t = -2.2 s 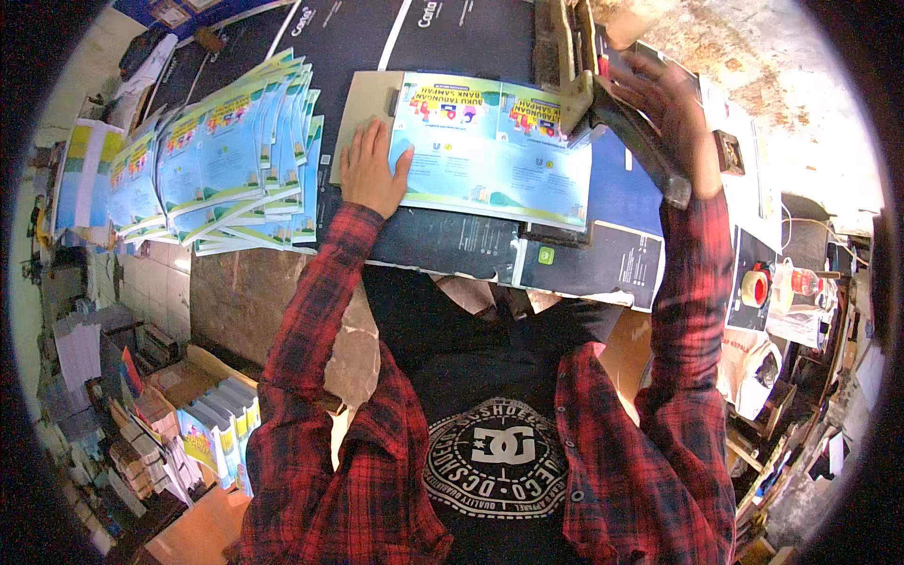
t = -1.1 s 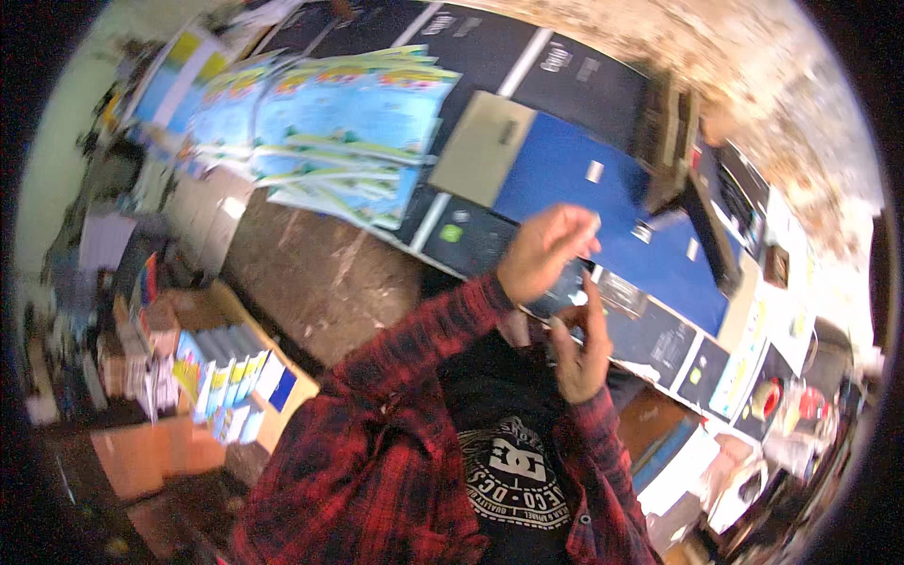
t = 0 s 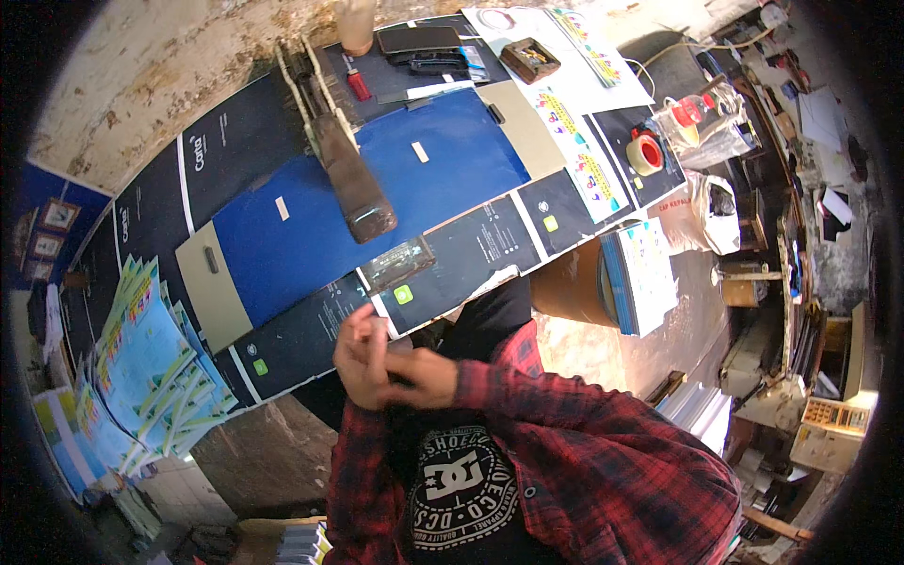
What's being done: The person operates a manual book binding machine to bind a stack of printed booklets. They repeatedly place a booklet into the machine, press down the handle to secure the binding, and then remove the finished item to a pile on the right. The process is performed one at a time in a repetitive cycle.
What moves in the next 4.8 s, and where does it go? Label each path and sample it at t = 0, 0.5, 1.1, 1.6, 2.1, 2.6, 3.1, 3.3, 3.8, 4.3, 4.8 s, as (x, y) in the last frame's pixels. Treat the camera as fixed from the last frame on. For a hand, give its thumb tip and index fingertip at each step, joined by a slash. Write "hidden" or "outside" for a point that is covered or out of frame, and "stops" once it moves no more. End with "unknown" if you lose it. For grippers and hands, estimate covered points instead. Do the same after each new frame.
light blue printed booklet: (578, 153) (578, 153) (568, 154) (585, 157) (558, 308) (393, 231) (389, 199) (400, 185) (396, 187) (386, 193) (417, 179)
left hand: (376, 329)/(373, 307) (319, 376)/(327, 387) (321, 393)/(324, 384) (451, 358)/(467, 339) (519, 344)/(494, 279) (346, 240)/(343, 231) (278, 233)/(289, 229) (306, 211)/(312, 214) (297, 215)/(299, 215) (296, 216)/(297, 217) (323, 203)/(326, 207)
right hand: (387, 390)/(371, 367) (609, 174)/(604, 157) (563, 163)/(599, 145) (599, 151)/(613, 151) (598, 278)/(600, 270) (415, 160)/(412, 125) (388, 195)/(399, 160) (409, 179)/(425, 143) (392, 172)/(414, 141) unknown

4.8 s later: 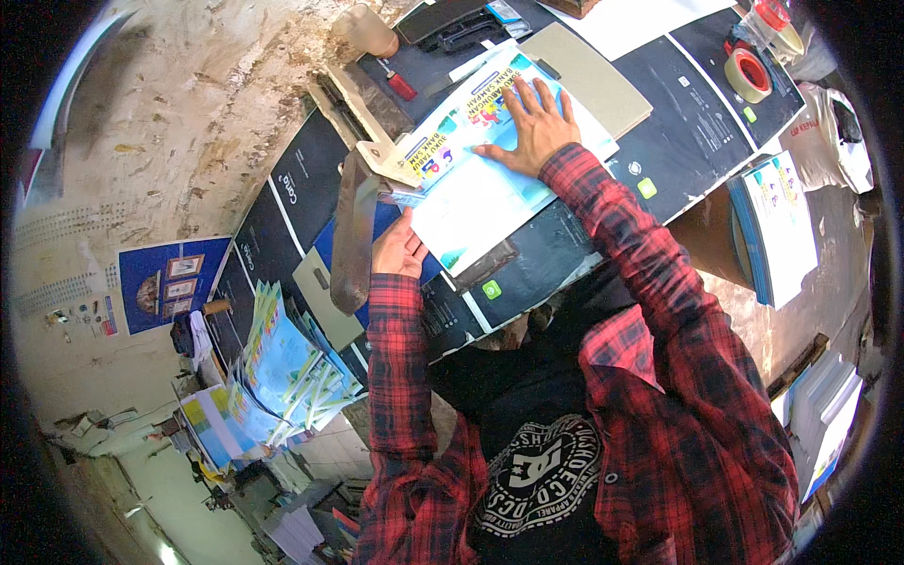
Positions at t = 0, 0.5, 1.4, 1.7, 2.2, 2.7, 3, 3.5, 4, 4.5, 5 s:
light blue printed booklet: (492, 162) (487, 163) (477, 171) (490, 164) (493, 160) (497, 161) (486, 161) (476, 184) (481, 167) (524, 150) (471, 166)
left hand: (403, 211)/(413, 209) (394, 215)/(406, 211) (388, 220)/(400, 218) (401, 210)/(412, 209) (400, 210)/(411, 210) (451, 234)/(418, 212) (458, 236)/(420, 216) (459, 225)/(425, 210) (459, 223)/(424, 206) (464, 213)/(440, 188) (429, 240)/(409, 221)
right hand: (478, 151)/(508, 86) (473, 156)/(495, 94) (465, 164)/(478, 103) (480, 151)/(493, 91) (439, 179)/(453, 118) (473, 161)/(481, 98) (506, 138)/(516, 74) (278, 220)/(255, 167) (403, 273)/(367, 203) (570, 102)/(583, 43) (539, 119)/(530, 73)

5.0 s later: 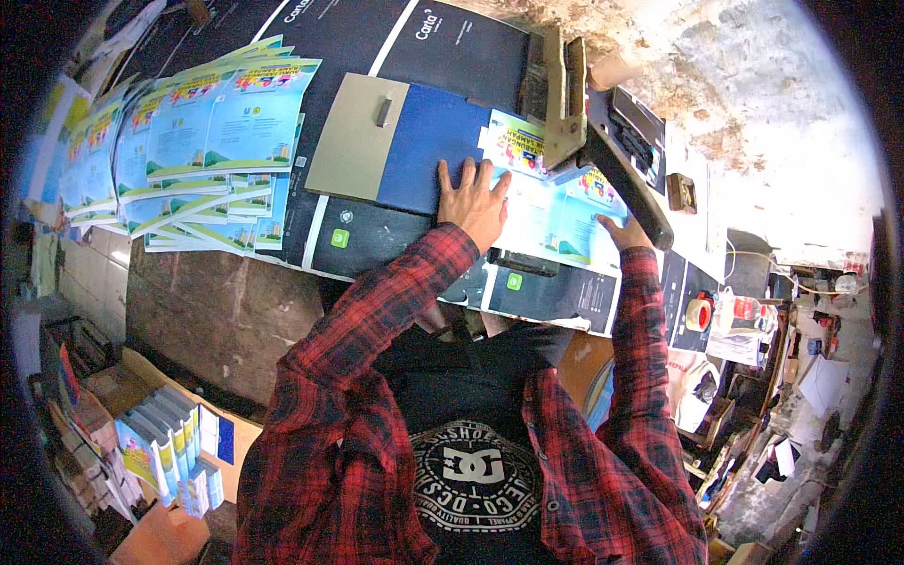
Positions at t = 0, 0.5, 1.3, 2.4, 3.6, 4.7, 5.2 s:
light blue printed booklet: (558, 195) (551, 195) (554, 201) (503, 182) (503, 183) (511, 189) (511, 182)
binding stapler's metal lever handle: (629, 186) (629, 186) (629, 186) (629, 186) (629, 186) (594, 171) (629, 187)
left hand: (503, 202)/(507, 174) (497, 201)/(500, 171) (492, 182)/(468, 161) (409, 137)/(402, 142) (420, 152)/(400, 147) (514, 228)/(495, 181) (516, 220)/(500, 172)
right hand: (601, 219)/(624, 196) (622, 122)/(640, 86) (602, 190)/(623, 166) (531, 215)/(562, 186) (522, 212)/(553, 179) (506, 218)/(561, 165) (605, 210)/(616, 198)

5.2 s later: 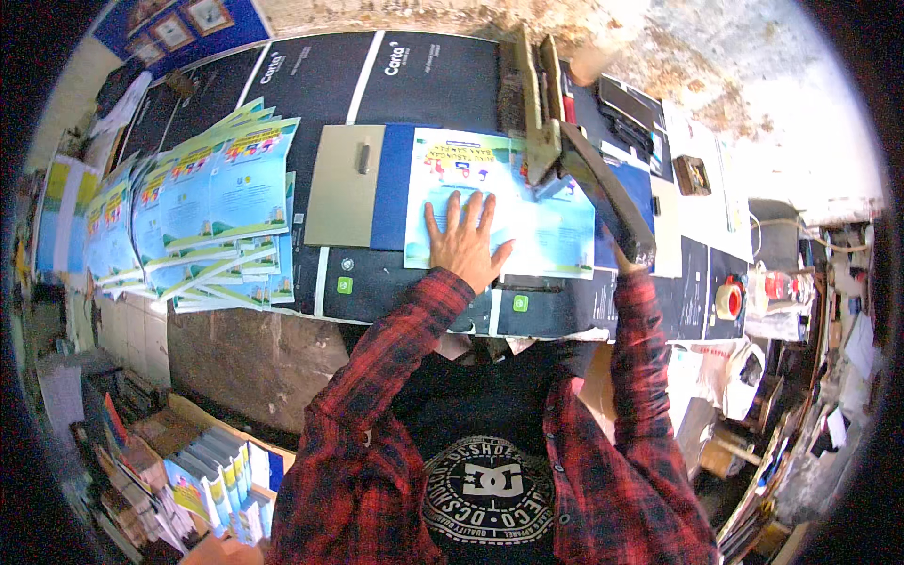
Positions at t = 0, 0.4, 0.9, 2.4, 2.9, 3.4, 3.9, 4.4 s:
light blue printed booklet: (504, 205) (478, 202) (458, 197) (285, 178) (213, 173) (216, 177) (206, 196) (210, 201)
left hand: (515, 242)/(491, 197) (496, 239)/(469, 195) (481, 235)/(453, 193) (189, 165)/(179, 170) (240, 133)/(205, 124) (289, 175)/(239, 158) (283, 175)/(237, 172) (267, 180)/(233, 171)
right hand: (610, 213)/(621, 197) (592, 211)/(596, 202) (612, 188)/(618, 176) (609, 289)/(630, 263) (605, 325)/(624, 301) (575, 330)/(596, 302) (577, 321)/(600, 295) (623, 299)/(644, 276)

